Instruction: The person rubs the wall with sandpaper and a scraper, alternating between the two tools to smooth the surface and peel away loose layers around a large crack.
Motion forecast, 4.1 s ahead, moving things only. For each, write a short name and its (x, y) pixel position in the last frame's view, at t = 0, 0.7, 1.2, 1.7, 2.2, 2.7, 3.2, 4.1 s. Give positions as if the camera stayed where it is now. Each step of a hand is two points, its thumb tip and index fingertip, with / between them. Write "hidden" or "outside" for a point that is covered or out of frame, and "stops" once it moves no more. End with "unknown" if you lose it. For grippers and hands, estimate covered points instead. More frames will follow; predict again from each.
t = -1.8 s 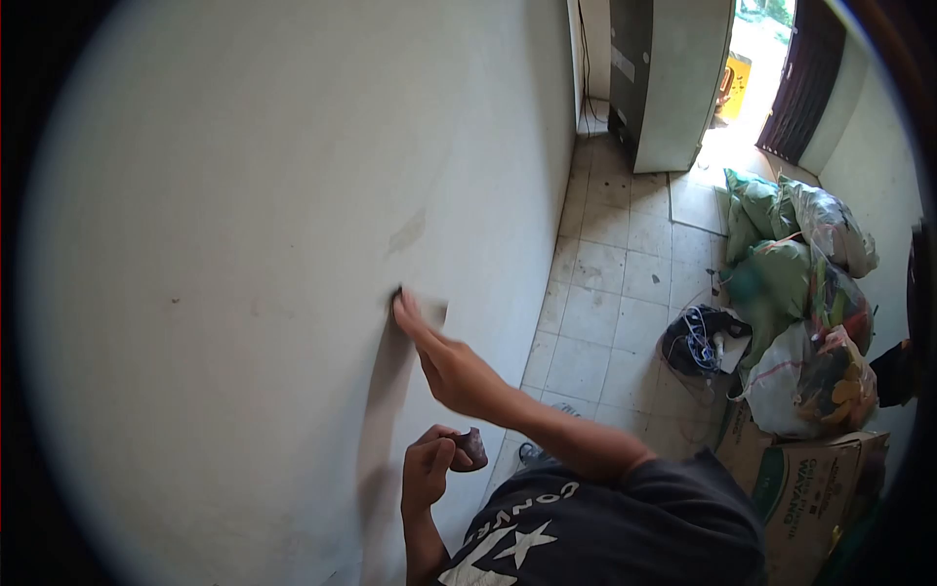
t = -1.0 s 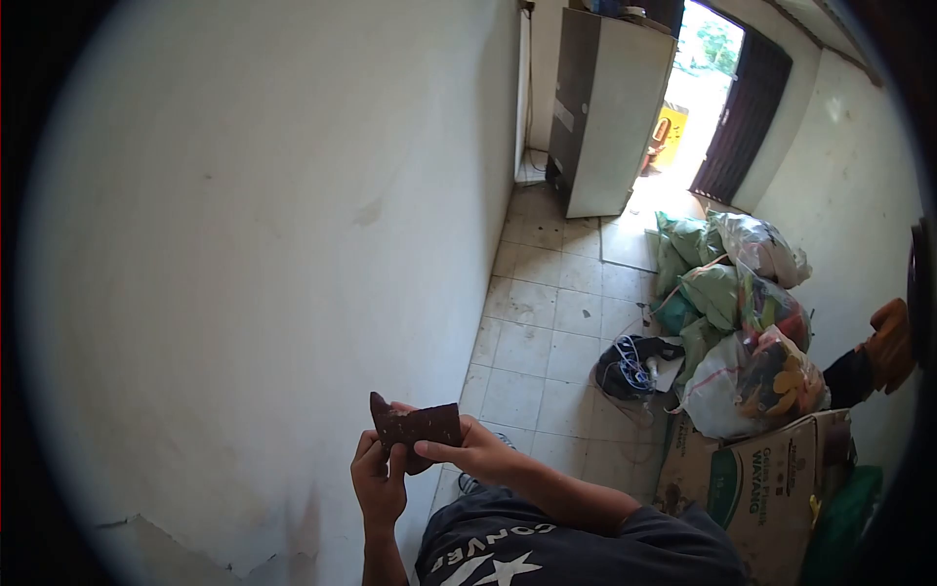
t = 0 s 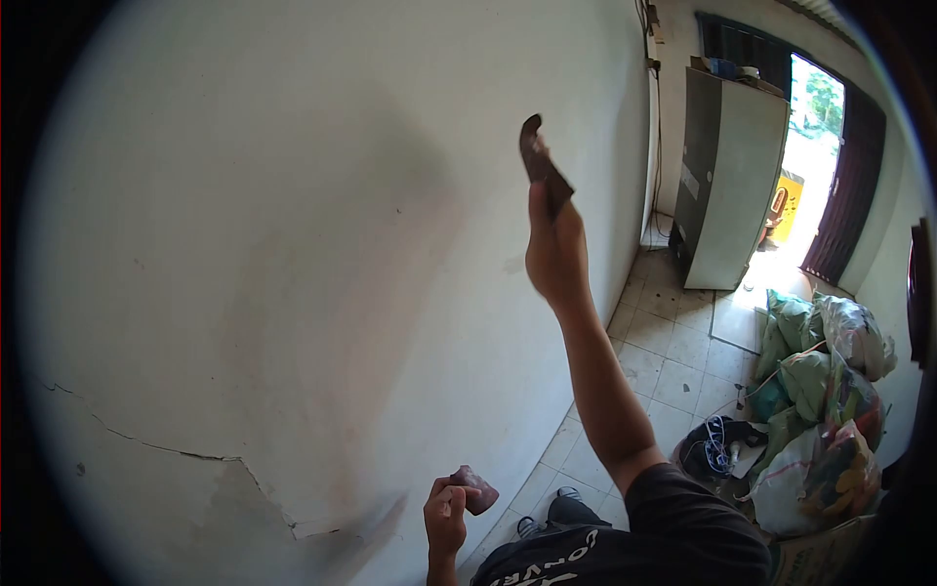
dark brown sandpaper sheet with pale backing: (545, 164) (526, 388) (532, 244) (460, 291) (462, 244) (463, 273) (463, 296) (468, 182)
worn folded reddish-brown sandpaper: (473, 491) (519, 474) (500, 519) (463, 560) (442, 536) (436, 522) (399, 508) (388, 498)
left hand: (460, 487)/(477, 491) (524, 477)/(521, 495) (500, 516)/(495, 533) (462, 557)/(458, 572) (440, 537)/(432, 550) (434, 520)/(425, 533) (398, 508)/(390, 526) (392, 502)/(383, 517)
right hand: (536, 183)/(536, 155) (544, 401)/(529, 399) (529, 294)/(522, 253) (450, 331)/(436, 289) (444, 276)/(434, 230) (447, 312)/(435, 269) (453, 331)/(438, 288) (449, 215)/(453, 171)

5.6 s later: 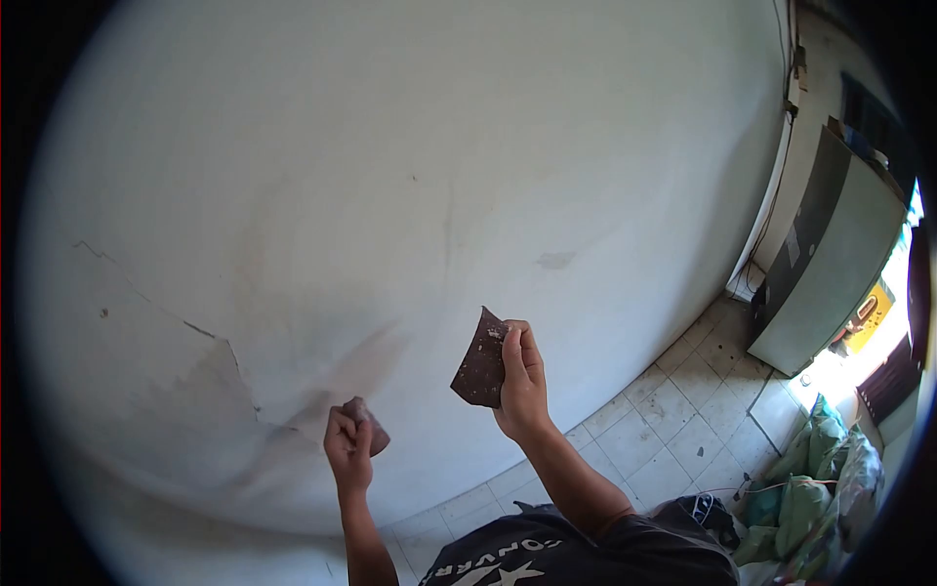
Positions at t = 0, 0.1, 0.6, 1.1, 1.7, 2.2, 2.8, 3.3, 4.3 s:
dark brown sandpaper sheet with pale backing: (482, 360) (490, 374) (523, 427) (490, 465) (438, 339) (439, 218) (432, 243) (435, 192) (419, 249)
worn folded reddish-brown sandpaper: (367, 426) (397, 431) (512, 476) (506, 506) (438, 519) (372, 515) (353, 490) (350, 481) (293, 427)
left hand: (368, 424)/(355, 436) (398, 426)/(388, 436) (516, 450)/(509, 439) (490, 482)/(491, 464) (413, 507)/(434, 511) (343, 503)/(366, 507) (330, 478)/(350, 481) (323, 469)/(346, 466) (276, 420)/(299, 403)
right hand: (515, 332)/(494, 334) (524, 343)/(489, 347) (542, 425)/(522, 411) (520, 465)/(480, 448) (454, 370)/(435, 336) (438, 255)/(406, 201) (427, 278)/(404, 215) (435, 228)/(405, 162) (419, 273)/(400, 211)

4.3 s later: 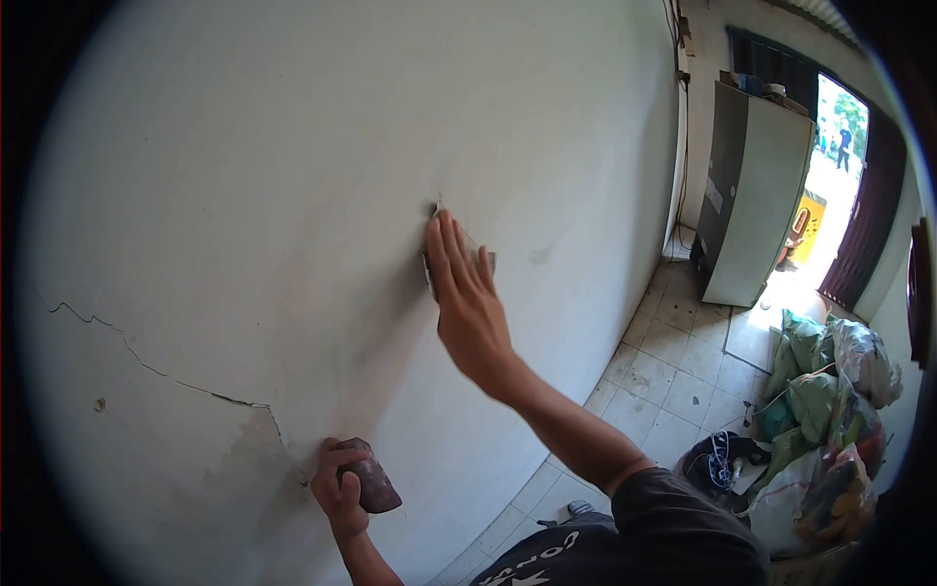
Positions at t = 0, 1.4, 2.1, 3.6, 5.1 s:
dark brown sandpaper sheet with pale backing: (457, 256) (452, 192) (441, 220) (362, 436) (423, 565)
worn folded reddish-brown sandpaper: (369, 478) (371, 472) (370, 472) outside outside
left hand: (353, 475)/(361, 454) (375, 460)/(372, 452) (375, 461)/(374, 451) outside outside
right hand: (456, 281)/(437, 224) (452, 218)/(441, 152) (449, 238)/(412, 174) (375, 446)/(344, 429) (431, 566)/(423, 562)

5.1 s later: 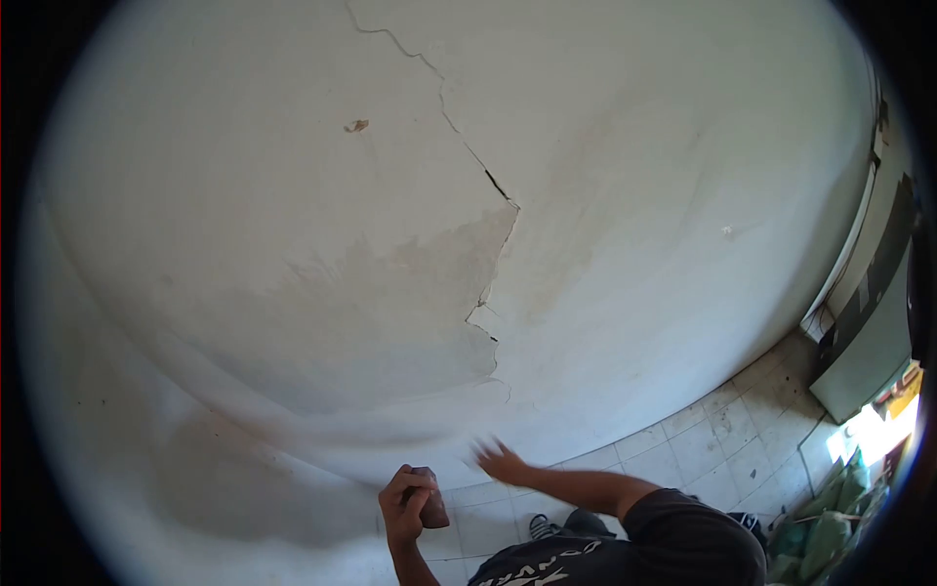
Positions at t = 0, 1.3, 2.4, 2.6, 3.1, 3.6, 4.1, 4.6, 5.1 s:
dark brown sandpaper sheet with pale backing: (488, 456) (489, 420) (566, 423) (578, 390) (534, 312) (494, 336) (532, 270) (509, 316) (527, 269)
worn folded reddish-brown sandpaper: (429, 500) (439, 489) hidden hidden (389, 392) (365, 382) stops
left hand: (424, 491)/(429, 488) (435, 484)/(440, 482) (476, 397)/(450, 353) (481, 416)/(459, 374) (390, 390)/(406, 360) (366, 385)/(382, 365) stops
right hand: (494, 460)/(489, 452) (491, 432)/(478, 424) (571, 432)/(564, 423) (582, 399)/(577, 386) (519, 337)/(517, 301) (465, 349)/(485, 322) (516, 285)/(530, 249) (488, 335)/(500, 299) (502, 286)/(524, 250)

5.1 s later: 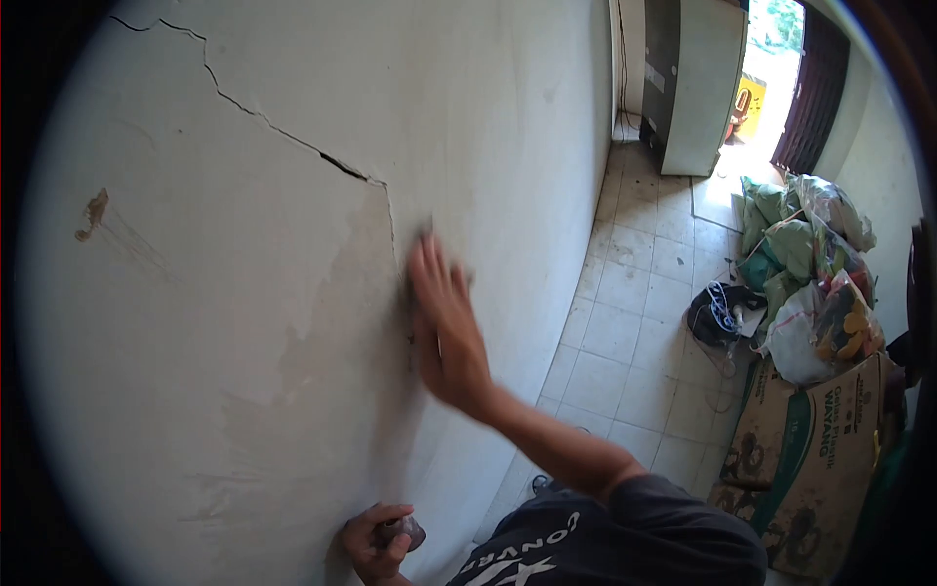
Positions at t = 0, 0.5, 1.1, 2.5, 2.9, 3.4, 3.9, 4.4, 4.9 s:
dark brown sandpaper sheet with pale backing: (438, 271) (436, 216) (433, 245) (445, 285) (441, 344) (436, 250) (422, 187) (423, 334) (447, 130)
worn folded reddish-brown sandpaper: (403, 533) (404, 531) (402, 541) (448, 509) (472, 529) (428, 537) (415, 500) (422, 490) (435, 459)
left hand: (405, 541)/(392, 510) (407, 537)/(400, 506) (406, 548)/(401, 517) (453, 510)/(462, 479) (471, 541)/(475, 502) (426, 538)/(423, 511) (422, 494)/(422, 470) (433, 492)/(433, 468) (449, 461)/(462, 434)
right hand: (422, 315)/(420, 252) (405, 286)/(410, 214) (424, 288)/(418, 221) (428, 323)/(431, 264) (424, 386)/(419, 331) (422, 294)/(425, 231) (405, 243)/(420, 166) (414, 354)/(403, 296) (429, 158)/(435, 104)

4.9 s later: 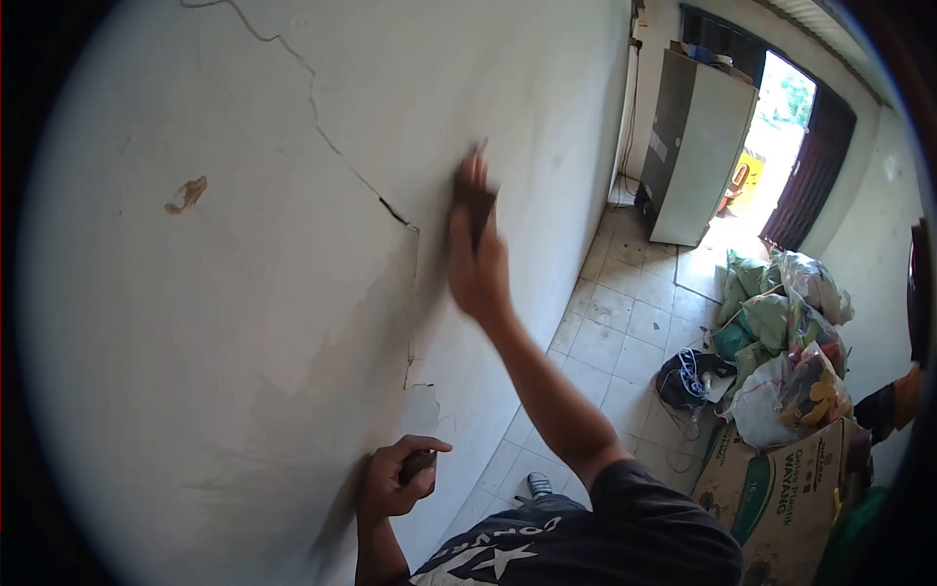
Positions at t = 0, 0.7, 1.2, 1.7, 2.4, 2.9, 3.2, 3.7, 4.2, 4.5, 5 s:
dark brown sandpaper sheet with pale backing: (474, 196) (447, 349) (482, 181) (438, 313) (432, 257) (445, 168) (485, 124) (615, 242) (568, 345) stops
worn folded reddish-brown sandpaper: (417, 466) (413, 465) (405, 433) (381, 440) (360, 457) (371, 445) (366, 448) (375, 445) (509, 393) (582, 365) (616, 320)
left hand: (430, 469)/(444, 447) (427, 469)/(436, 444) (416, 435)/(402, 417) (388, 447)/(354, 434) (355, 465)/(312, 448) (363, 451)/(321, 438) (359, 453)/(318, 442) (370, 452)/(325, 441) (502, 400)/(474, 379) (583, 358)/(572, 353) (610, 312)/(602, 319)
right hand: (457, 217)/(468, 171) (440, 365)/(444, 318) (456, 218)/(468, 170) (419, 357)/(416, 309) (412, 299)/(413, 233) (406, 227)/(439, 143) (459, 154)/(487, 88) (461, 285)/(489, 229) (525, 400)/(513, 392) (598, 354)/(580, 354) (622, 318)/(614, 321)

